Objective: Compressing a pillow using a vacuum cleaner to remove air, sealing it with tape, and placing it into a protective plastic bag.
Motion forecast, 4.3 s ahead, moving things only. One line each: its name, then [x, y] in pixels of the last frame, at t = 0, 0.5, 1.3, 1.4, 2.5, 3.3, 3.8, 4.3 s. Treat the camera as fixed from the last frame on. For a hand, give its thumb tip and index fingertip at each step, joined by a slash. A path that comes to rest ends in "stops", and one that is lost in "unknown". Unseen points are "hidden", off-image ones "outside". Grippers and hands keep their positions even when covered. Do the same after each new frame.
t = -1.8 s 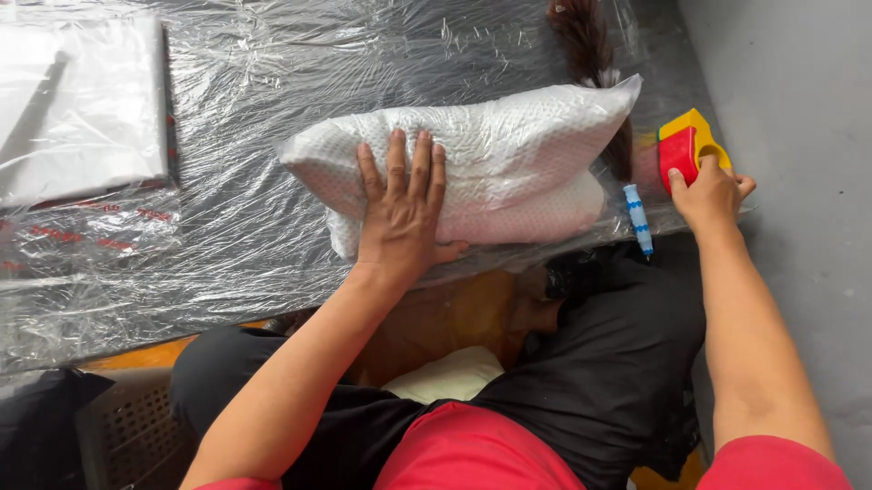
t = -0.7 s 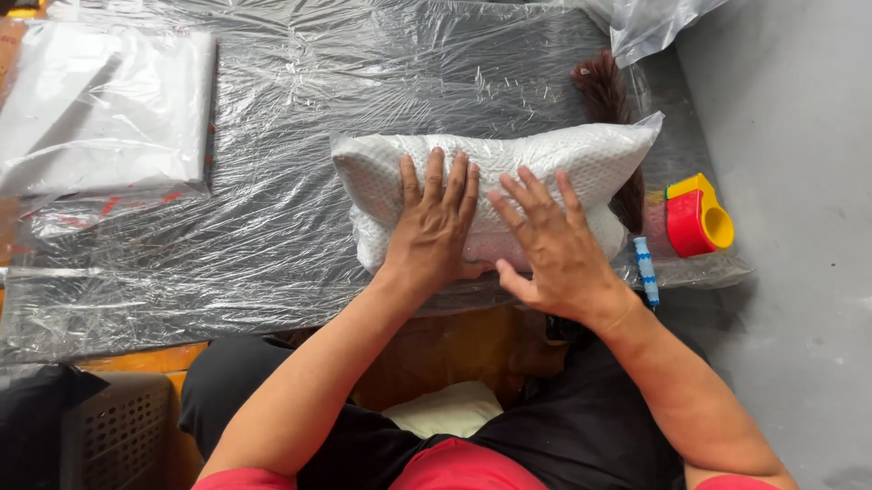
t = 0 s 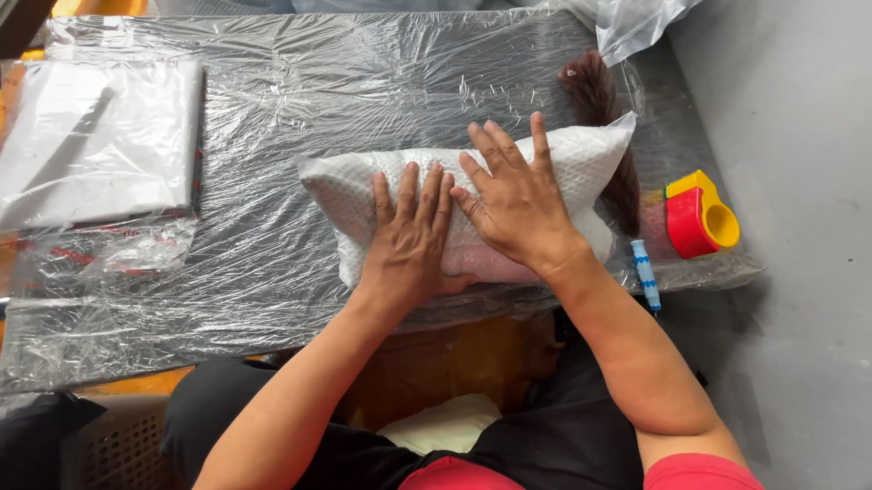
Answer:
left hand: [468, 286]/[445, 177] [467, 283]/[443, 166] [461, 279]/[458, 174] [460, 283]/[457, 173] [459, 279]/[451, 181] [459, 263]/[452, 162] [461, 266]/[453, 161] [462, 276]/[461, 175]
right hand: [448, 189]/[462, 150] [479, 285]/[470, 168] [478, 272]/[488, 165] [479, 273]/[488, 165] [479, 63]/[453, 89] [482, 286]/[501, 172] [457, 201]/[479, 137] [527, 210]/[561, 138]

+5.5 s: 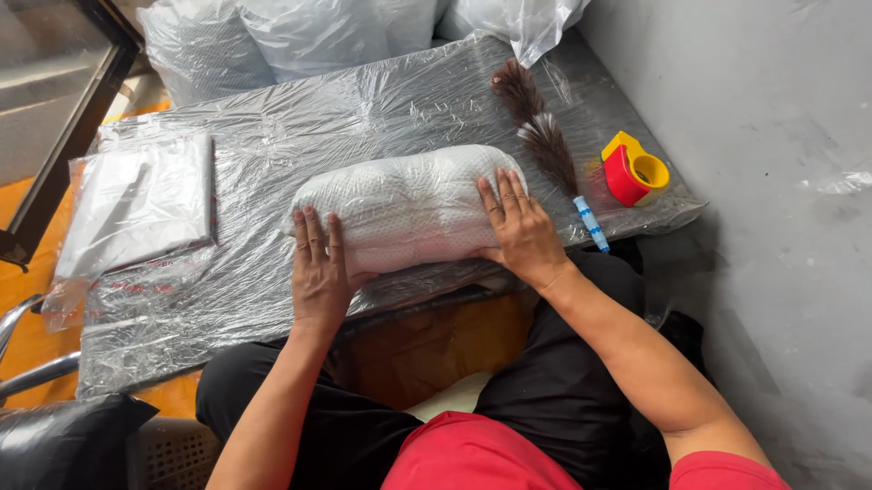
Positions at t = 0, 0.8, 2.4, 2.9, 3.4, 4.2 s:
black plastic bag: hidden [651, 378] [743, 368] [745, 358] [709, 296] [667, 287]
left hand: [371, 277]/[332, 213] [350, 284]/[308, 229] unknown
right hand: [477, 251]/[480, 178] [729, 339]/[731, 343] outside outside [848, 375]/[830, 367] [624, 348]/[665, 340]

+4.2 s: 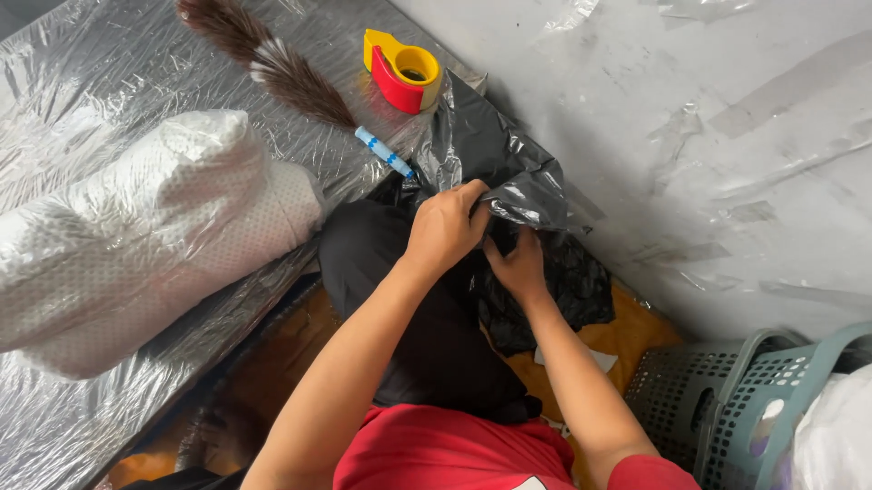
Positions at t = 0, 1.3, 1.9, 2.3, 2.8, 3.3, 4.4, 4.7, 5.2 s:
white plastic-wrapped pillow: [143, 238] [143, 238] [143, 238] [143, 238] [143, 238] [132, 255] [233, 276] [224, 291] [189, 301]
black plastic bag: [493, 163] [228, 167] [148, 297] outside outside outside outside outside outside
left hand: [484, 204]/[485, 194] [230, 270]/[251, 273] outside outside outside outside outside outside outside
right hand: [485, 240]/[517, 212] [525, 209]/[530, 183] [250, 273]/[232, 265] outside [51, 293]/outside [200, 321]/[30, 268] [206, 264]/[163, 205] [163, 267]/[152, 227] [140, 309]/[109, 207]

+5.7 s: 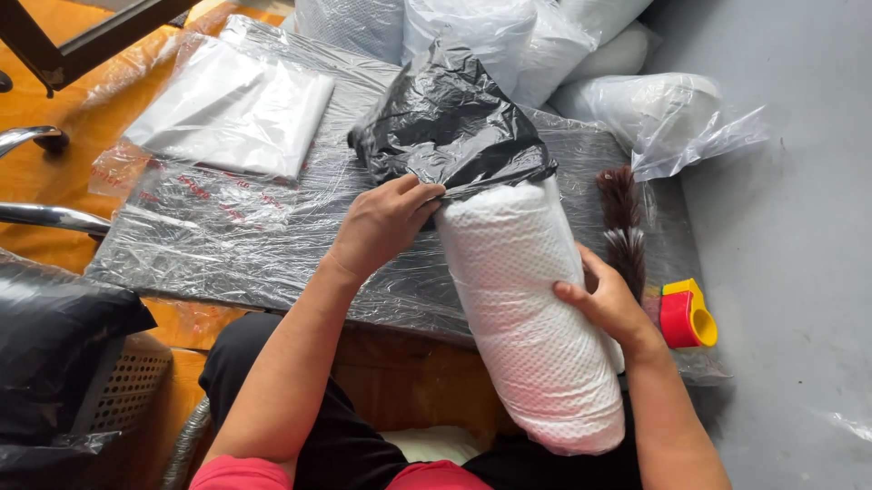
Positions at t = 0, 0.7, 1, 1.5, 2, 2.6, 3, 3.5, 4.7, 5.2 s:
white plastic-wrapped pillow: [529, 313] [551, 296] [569, 283] [577, 288] [556, 293] [522, 309] [538, 310] [541, 314] [549, 320] [540, 314]
black plastic bag: [450, 129] [503, 102] [597, 109] [589, 109] [665, 143] [683, 153] [642, 152] [624, 151] [596, 147] [612, 145]
left hand: [436, 201]/[442, 189] [497, 237]/[506, 205] [527, 224]/[459, 138] [527, 249]/[489, 144] [527, 226]/[527, 152] [549, 251]/[538, 167] [552, 294]/[518, 155] [518, 300]/[501, 169] [461, 195]/[460, 191] [499, 226]/[497, 168]
right hand: [546, 289]/[560, 237] [516, 298]/[599, 236] [502, 279]/[624, 244] [651, 229]/[655, 216] [631, 269]/[639, 266] [666, 263]/[661, 253] [643, 248]/[626, 234] [649, 250]/[627, 231] [631, 257]/[612, 279] [639, 270]/[650, 216]

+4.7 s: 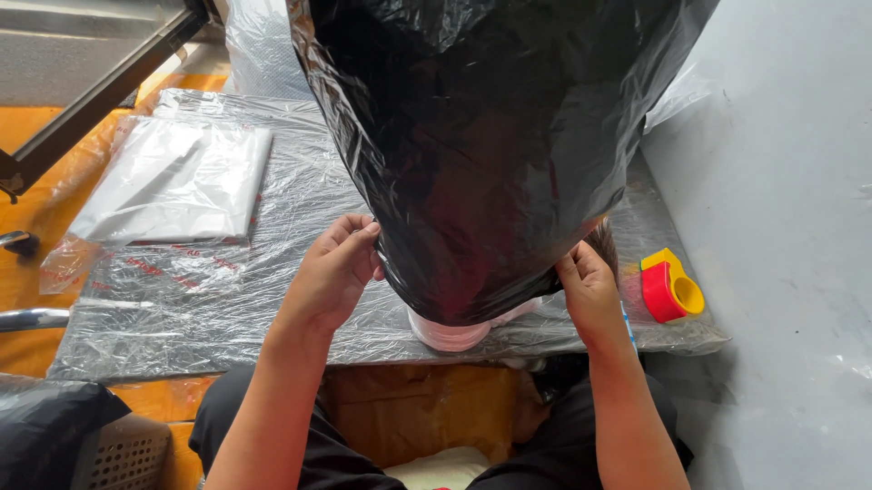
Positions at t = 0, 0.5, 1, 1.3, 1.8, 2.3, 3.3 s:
white plastic-wrapped pillow: [456, 331] [451, 325] [449, 336] [454, 330] [449, 322] [463, 300] [474, 307]
black plastic bag: [490, 150] [506, 143] [513, 151] [515, 143] [517, 131] [545, 142] [561, 148]
left hand: [375, 226]/[377, 222] [405, 249]/[400, 193] [454, 327]/[391, 183] [457, 319]/[384, 177] [375, 247]/[401, 191] [432, 227]/[431, 216] [452, 239]/[453, 248]
right hand: [558, 244]/[548, 269] [578, 252]/[576, 198] [526, 301]/[554, 212] [519, 293]/[544, 216] [516, 291]/[539, 226] [553, 242]/[557, 237] [571, 291]/[558, 294]

